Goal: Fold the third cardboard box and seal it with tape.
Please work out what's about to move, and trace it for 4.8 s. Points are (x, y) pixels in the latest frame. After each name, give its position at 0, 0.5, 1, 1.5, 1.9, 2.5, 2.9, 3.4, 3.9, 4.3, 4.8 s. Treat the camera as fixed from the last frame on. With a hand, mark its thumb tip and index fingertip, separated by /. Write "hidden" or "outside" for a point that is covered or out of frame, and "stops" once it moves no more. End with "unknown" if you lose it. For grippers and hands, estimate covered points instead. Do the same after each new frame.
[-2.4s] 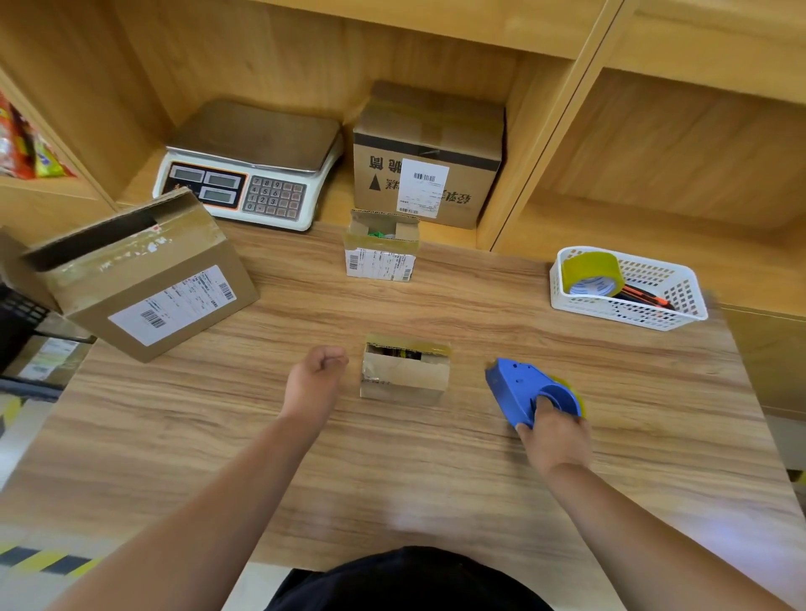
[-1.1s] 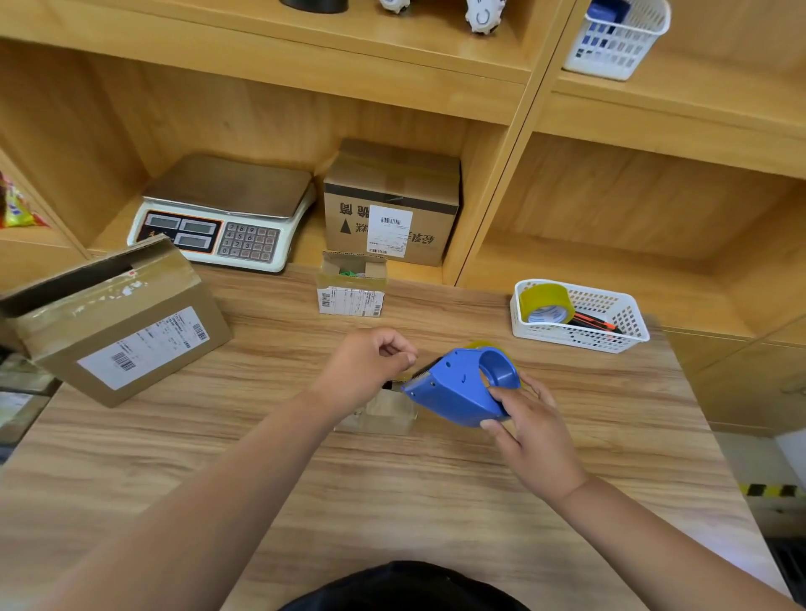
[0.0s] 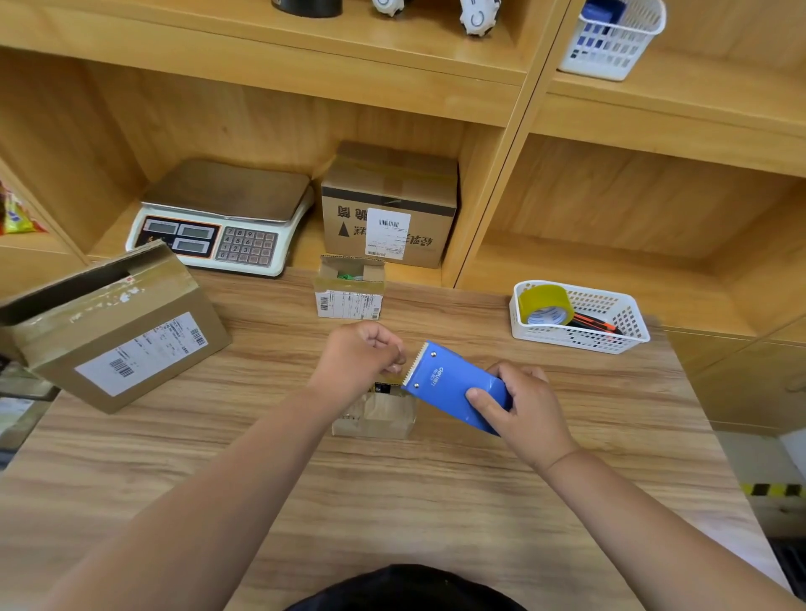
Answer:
small cardboard box: (377, 412) (377, 412) (377, 412) (377, 412) (377, 412) (377, 412) (377, 412) (377, 412) (377, 412) (330, 402) (305, 383)
blue tape dispenser: (456, 387) (458, 384) (458, 378) (437, 354) (423, 345) (466, 359) (487, 414) (501, 426) stops
strip of clear tape: hidden (394, 356) (397, 347) hidden hidden hidden (412, 348) (397, 357) (377, 364) (384, 392) (373, 405)
left hand: (391, 354)/(400, 356) (380, 341)/(381, 342) (375, 331)/(376, 334) (392, 354)/(399, 356) (384, 344)/(389, 350) (392, 339)/(396, 342) (361, 320)/(404, 345) (342, 324)/(383, 349) (340, 327)/(375, 353) (344, 396)/(357, 378) (327, 407)/(328, 401)
right hand: (473, 396)/(486, 397) (468, 384)/(486, 392) (468, 374)/(488, 378) (443, 348)/(469, 355) (432, 339)/(455, 348) (465, 361)/(489, 365) (476, 426)/(500, 427) (408, 354)/(406, 350) (397, 363)/(398, 379) (410, 388)/(408, 394) (384, 414)/(387, 420)

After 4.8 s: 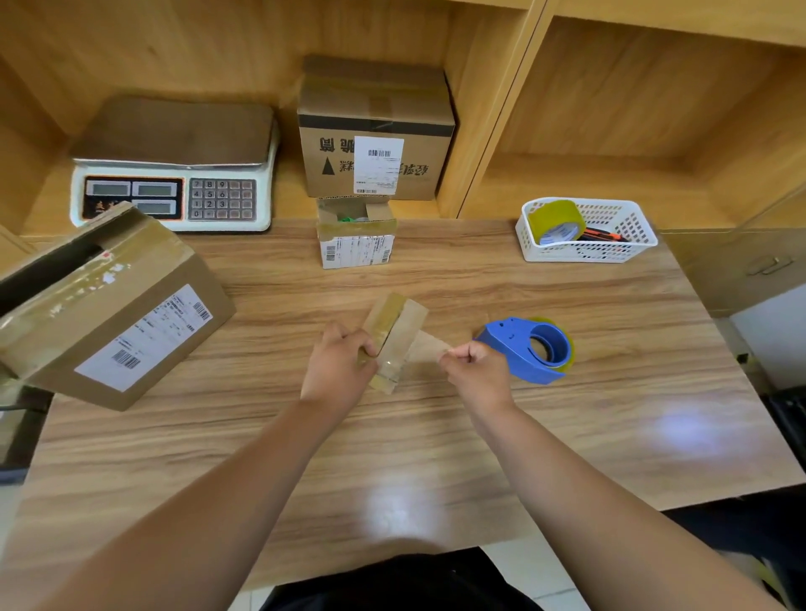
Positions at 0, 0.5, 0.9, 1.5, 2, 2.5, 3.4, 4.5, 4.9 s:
strip of clear tape: (426, 349) (404, 356) (399, 359) (398, 357) (400, 357) (397, 361) hidden hidden hidden
left hand: (375, 359)/(377, 354) (375, 353)/(388, 350) (368, 347)/(389, 350) (384, 352)/(389, 349) (388, 348)/(387, 354) (382, 342)/(374, 356) (399, 390)/(403, 337) (413, 387)/(394, 351) (395, 373)/(400, 359)
right hand: (438, 357)/(446, 362) (415, 363)/(426, 367) (409, 363)/(418, 365) (407, 366)/(417, 368) (407, 365)/(419, 366) (407, 364)/(415, 369) (406, 369)/(408, 370) (429, 362)/(436, 331) (410, 382)/(420, 360)

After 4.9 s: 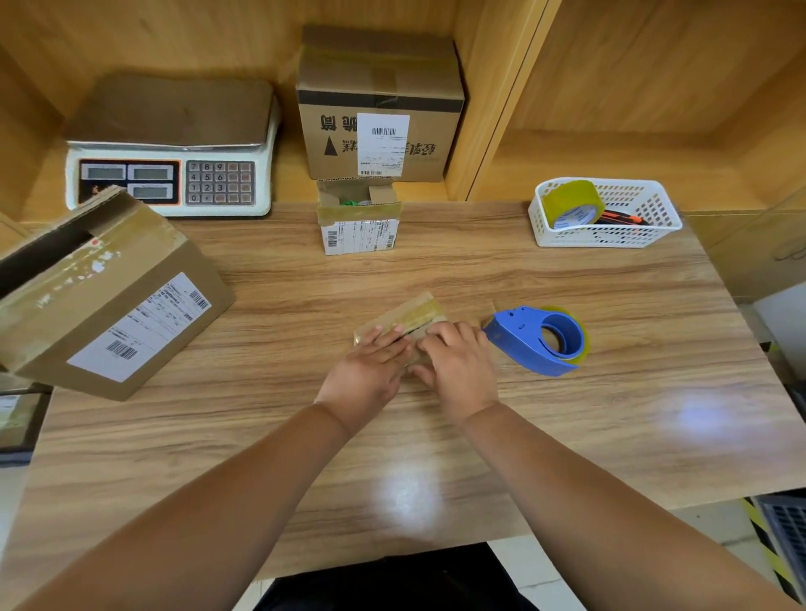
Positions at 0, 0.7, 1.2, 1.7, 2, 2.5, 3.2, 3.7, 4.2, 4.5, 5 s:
small cardboard box: (404, 326) (408, 337) (410, 332) (415, 333) (416, 332) (424, 339) (435, 335) (424, 348) stops
blue tape dispenser: (538, 339) (538, 339) (538, 339) (538, 339) (538, 339) (533, 330) (525, 321) (534, 310) (512, 320) (483, 304) (488, 299)
left hand: (398, 366)/(404, 350) (398, 370)/(385, 309) (386, 361)/(377, 314) (457, 378)/(417, 315) (451, 368)/(437, 326) (411, 402)/(429, 356) (460, 338)/(445, 316) (508, 306)/(491, 237) (466, 293)/(471, 299) (435, 301)/(433, 305) (371, 299)/(368, 303)
right hand: (414, 374)/(425, 352) (402, 379)/(431, 352) (455, 372)/(427, 353) (459, 345)/(454, 322) (465, 341)/(456, 309) (523, 340)/(522, 325) (558, 342)/(560, 304) (586, 341)/(580, 310) (571, 330)/(545, 298) (511, 348)/(500, 284) (517, 329)/(502, 284)

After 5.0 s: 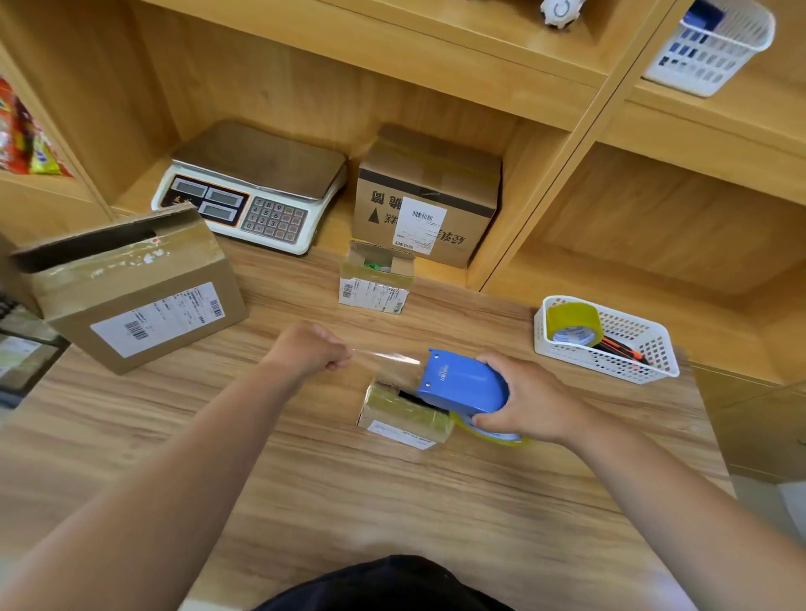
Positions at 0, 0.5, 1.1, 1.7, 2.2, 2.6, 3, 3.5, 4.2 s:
blue tape dispenser: (463, 385) (449, 392) (445, 398) (446, 402) (446, 405) (444, 405) (441, 404) (442, 403) (457, 407)
left hand: (353, 352)/(349, 355) (333, 359)/(327, 365) (342, 374)/(329, 384) (344, 378)/(337, 387) (361, 388)/(359, 402) (359, 387)/(362, 390) (358, 386)/(349, 366) (384, 405)/(412, 344) (415, 431)/(416, 364)
right hand: (469, 419)/(468, 374) (456, 425)/(454, 380) (453, 426)/(454, 388) (452, 423)/(451, 383) (453, 422)/(451, 373) (455, 422)/(451, 376) (451, 425)/(451, 382) (456, 424)/(458, 391) (478, 432)/(479, 394)

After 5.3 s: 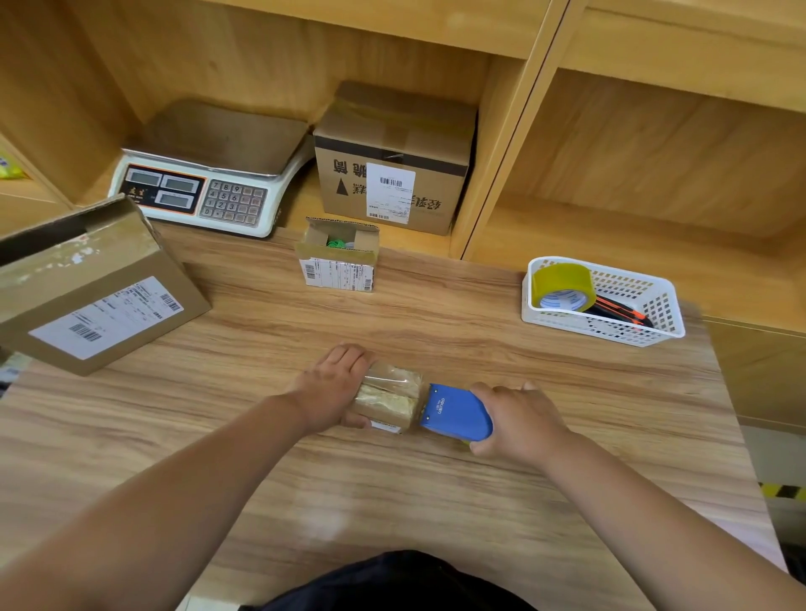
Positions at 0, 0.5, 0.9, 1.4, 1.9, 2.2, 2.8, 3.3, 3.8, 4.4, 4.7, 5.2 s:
small cardboard box: (382, 396) (372, 386) (395, 392) (378, 412) (378, 418) (384, 415) (389, 414) (398, 418) (396, 421) (377, 429) (375, 427) (384, 425)
blue tape dispenser: (457, 413) (451, 412) (463, 398) (425, 401) (428, 400) (459, 410) (492, 433) (464, 430) (446, 404) (398, 403) (421, 419) (524, 458)
left hand: (378, 418)/(376, 344) (410, 419)/(426, 354) (394, 426)/(406, 351) (366, 444)/(374, 367) (378, 439)/(390, 362) (377, 441)/(395, 370) (377, 445)/(393, 369) (389, 441)/(408, 357) (380, 440)/(395, 355) (358, 440)/(373, 366) (357, 441)/(378, 370) (357, 443)/(380, 367)
right hand: (470, 435)/(469, 396) (465, 432)/(463, 396) (473, 428)/(476, 386) (435, 432)/(440, 387) (436, 435)/(441, 388) (467, 448)/(469, 400) (506, 465)/(504, 421) (478, 457)/(480, 414) (458, 435)/(458, 388) (412, 434)/(419, 396) (434, 451)/(441, 406) (535, 492)/(530, 438)

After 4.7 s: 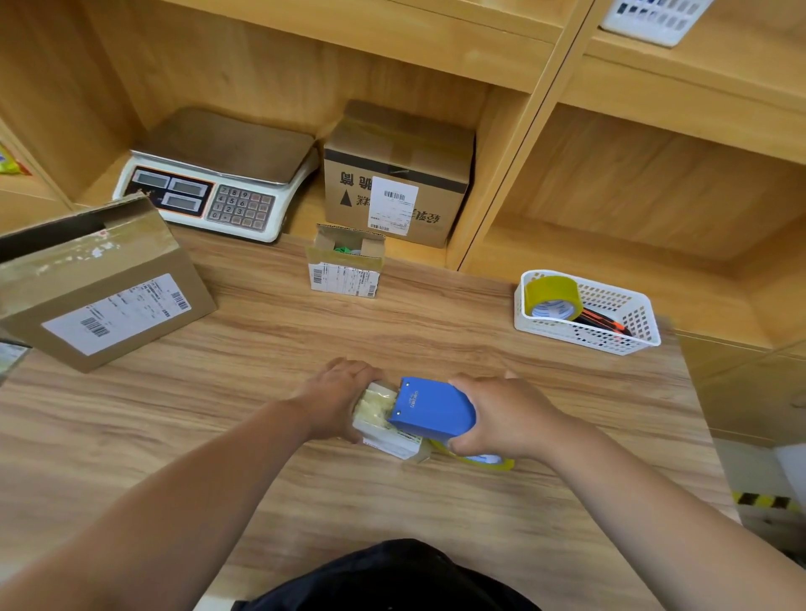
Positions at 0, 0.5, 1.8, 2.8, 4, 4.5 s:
small cardboard box: (384, 422) (393, 421) (417, 420) (342, 413) (354, 410) (345, 402)
blue tape dispenser: (435, 411) (529, 446) (486, 431) (388, 400) (426, 421) (450, 415)
left hand: (368, 435)/(387, 368) (368, 438)/(388, 366) (423, 444)/(430, 376) (341, 433)/(350, 356) (351, 439)/(359, 349) (381, 433)/(392, 371)
right hand: (448, 439)/(453, 399) (540, 476)/(533, 428) (496, 460)/(496, 412) (399, 432)/(406, 389) (440, 447)/(447, 407) (459, 450)/(464, 404)

